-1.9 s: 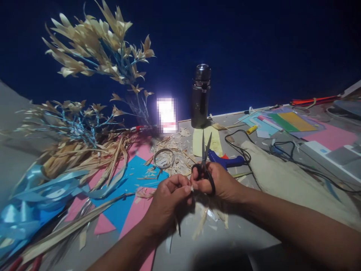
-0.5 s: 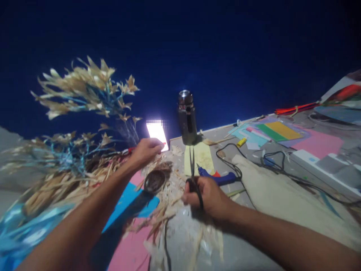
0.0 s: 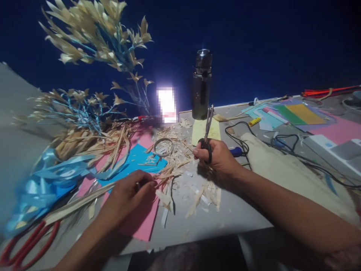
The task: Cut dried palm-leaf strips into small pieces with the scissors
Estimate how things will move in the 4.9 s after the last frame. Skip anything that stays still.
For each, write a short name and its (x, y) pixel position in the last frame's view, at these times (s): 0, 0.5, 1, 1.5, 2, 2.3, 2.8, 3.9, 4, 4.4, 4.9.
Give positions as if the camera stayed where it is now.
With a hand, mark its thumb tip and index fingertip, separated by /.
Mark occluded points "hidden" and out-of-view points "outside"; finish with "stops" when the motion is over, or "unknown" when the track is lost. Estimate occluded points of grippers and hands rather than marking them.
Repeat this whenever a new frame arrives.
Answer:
black-handled scissors: (206, 139) (203, 140) (192, 158) (201, 144) (198, 148) (198, 150) (199, 148) (192, 153) (186, 160) (185, 169) (184, 169)
short pale palm-leaf strip: (164, 199) (165, 202) (179, 179) (186, 173) (187, 181) (185, 171) (184, 173) (169, 152) (168, 146) (175, 152) (174, 151)
left hand: (156, 180)/(152, 185) (159, 197)/(163, 199) (178, 178)/(173, 184) (184, 175)/(178, 180) (183, 181)/(179, 184) (183, 172)/(178, 176) (184, 175)/(180, 178) (168, 157)/(163, 157) (165, 155)/(160, 155) (170, 157)/(166, 160) (170, 158)/(166, 160)
right hand: (191, 152)/(197, 151) (188, 157)/(196, 154) (181, 187)/(182, 172) (194, 170)/(195, 168) (188, 177)/(190, 172) (184, 174)/(186, 166) (184, 175)/(187, 167) (181, 165)/(186, 166) (179, 177)/(183, 174) (181, 187)/(189, 184) (182, 186)/(191, 184)

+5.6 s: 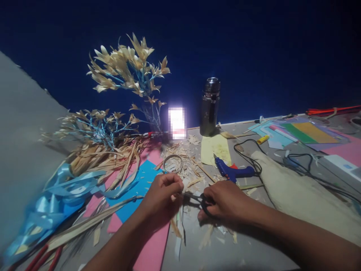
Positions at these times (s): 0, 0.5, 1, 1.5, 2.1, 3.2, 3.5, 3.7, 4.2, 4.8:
black-handled scissors: (199, 201) (201, 182) (209, 171) (205, 180) (207, 171) (217, 164) (216, 162) (215, 162) (213, 168) (215, 166)
short pale palm-leaf strip: (184, 185) (169, 165) (197, 189) (199, 191) (183, 177) (201, 192) (200, 189) (198, 185) (202, 199) (199, 186)
left hand: (188, 185)/(181, 189) (174, 168)/(167, 171) (199, 194)/(193, 196) (202, 195)/(196, 202) (189, 182)/(183, 187) (196, 196)/(195, 194) (198, 193)/(192, 200) (195, 189)/(190, 196) (199, 202)/(193, 206) (201, 191)/(193, 198)
right hand: (200, 218)/(212, 212) (197, 199)/(211, 198) (198, 195)/(200, 184) (200, 202)/(201, 192) (203, 194)/(202, 186) (203, 186)/(206, 180) (201, 182)/(206, 178) (202, 181)/(204, 176) (207, 195)/(205, 187) (202, 188)/(205, 180)

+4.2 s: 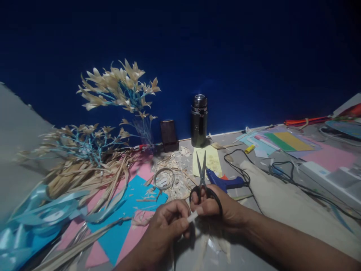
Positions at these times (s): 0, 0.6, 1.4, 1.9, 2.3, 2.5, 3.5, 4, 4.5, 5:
black-handled scissors: (202, 183) (205, 180) (215, 163) (213, 162) (214, 162) (215, 162) (194, 206) (192, 210) (193, 210) (193, 214)
short pale palm-leaf strip: (192, 217) (190, 202) hidden hidden hidden hidden (177, 196) (175, 198) (174, 199) (172, 203)
left hand: (189, 221)/(184, 225) (191, 208)/(184, 216) (179, 150)/(178, 154) (178, 149)/(177, 154) (177, 149)/(176, 153) (178, 154)/(177, 159) (177, 196)/(174, 199) (175, 197)/(174, 197) (173, 199)/(169, 201) (171, 202)/(169, 203)
right hand: (197, 212)/(196, 203) (192, 204)/(196, 195) (202, 176)/(204, 174) (202, 178)/(204, 175) (201, 179)/(204, 175) (201, 177)/(204, 174) (194, 228)/(195, 232) (193, 233)/(203, 242) (195, 239)/(210, 241) (199, 246)/(211, 243)

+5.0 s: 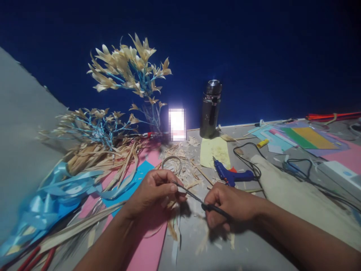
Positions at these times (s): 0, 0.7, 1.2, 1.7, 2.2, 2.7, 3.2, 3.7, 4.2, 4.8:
black-handled scissors: (200, 201) (218, 167) (204, 179) (194, 193) (194, 193) (195, 194) (195, 193) (212, 170) (219, 166) (216, 170)
short pale palm-leaf strip: (181, 189) (200, 187) (194, 188) (186, 180) (186, 181) (186, 180) (184, 181) (194, 187) stops
left hand: (180, 188)/(178, 188) (200, 190)/(196, 192) (193, 184)/(188, 187) (189, 181)/(184, 184) (189, 182)/(183, 185) (189, 183)/(182, 185) (188, 183)/(183, 185) (194, 186)/(188, 188) (195, 189)/(193, 195) (193, 190)/(189, 192)
right hand: (206, 230)/(217, 229) (201, 185)/(205, 179) (195, 188)/(199, 196) (192, 214)/(199, 220) (190, 217)/(199, 220) (192, 218)/(200, 222) (191, 216)/(206, 228) (196, 194)/(200, 183) (201, 187)/(206, 180) (197, 196)/(203, 184)

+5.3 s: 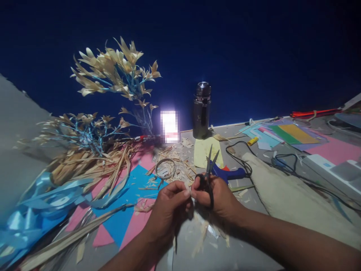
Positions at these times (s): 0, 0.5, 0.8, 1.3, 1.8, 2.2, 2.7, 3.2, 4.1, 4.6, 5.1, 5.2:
black-handled scissors: (208, 175) (189, 197) (189, 197) (194, 195) (195, 204) (195, 202) (208, 161) (215, 152) (208, 164) (203, 166) (203, 169) (202, 169)
short pale palm-leaf strip: (190, 191) (178, 186) (178, 186) (174, 184) (175, 195) (175, 194) hidden hidden hidden hidden hidden hidden
left hand: (192, 192)/(187, 195) (182, 190)/(176, 192) (182, 190)/(176, 192) (175, 189)/(172, 188) (173, 199)/(176, 196) (174, 199)/(173, 198) (182, 142)/(181, 147) (163, 169)/(163, 180) (177, 213)/(179, 213) (184, 209)/(187, 212) (189, 209)/(188, 217) (191, 210)/(189, 218)
right hand: (189, 197)/(195, 188) (187, 220)/(199, 227) (187, 219)/(201, 228) (193, 214)/(205, 223) (198, 230)/(212, 232) (197, 226)/(209, 229) (200, 171)/(208, 184) (206, 158)/(210, 172) (198, 172)/(206, 177) (195, 178)/(205, 181) (196, 180)/(206, 184) (195, 181)/(206, 185)

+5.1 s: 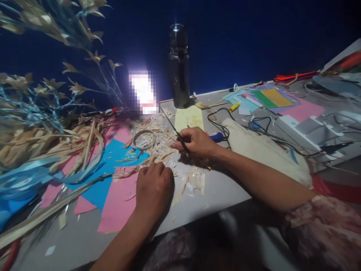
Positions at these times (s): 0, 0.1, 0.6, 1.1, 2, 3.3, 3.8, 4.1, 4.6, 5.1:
black-handled scissors: (178, 135) (177, 135) (175, 139) (181, 129) (177, 135) (172, 156) (178, 149) (171, 157) (171, 150) (169, 152)
left hand: (167, 174)/(168, 180) (169, 174)/(169, 181) (163, 166)/(162, 173) (154, 173)/(152, 181) (165, 168)/(167, 172) (163, 164)/(162, 174) (161, 163)/(162, 173) (166, 165)/(167, 176) (164, 164)/(162, 177) (162, 164)/(163, 176)
right hand: (170, 147)/(182, 150) (170, 147)/(182, 151) (174, 157)/(169, 150) (173, 148)/(174, 141) (171, 151)/(174, 147) (178, 162)/(177, 162) (173, 161)/(172, 154) (176, 164)/(173, 161) (171, 164)/(170, 160) (174, 162)/(169, 157)

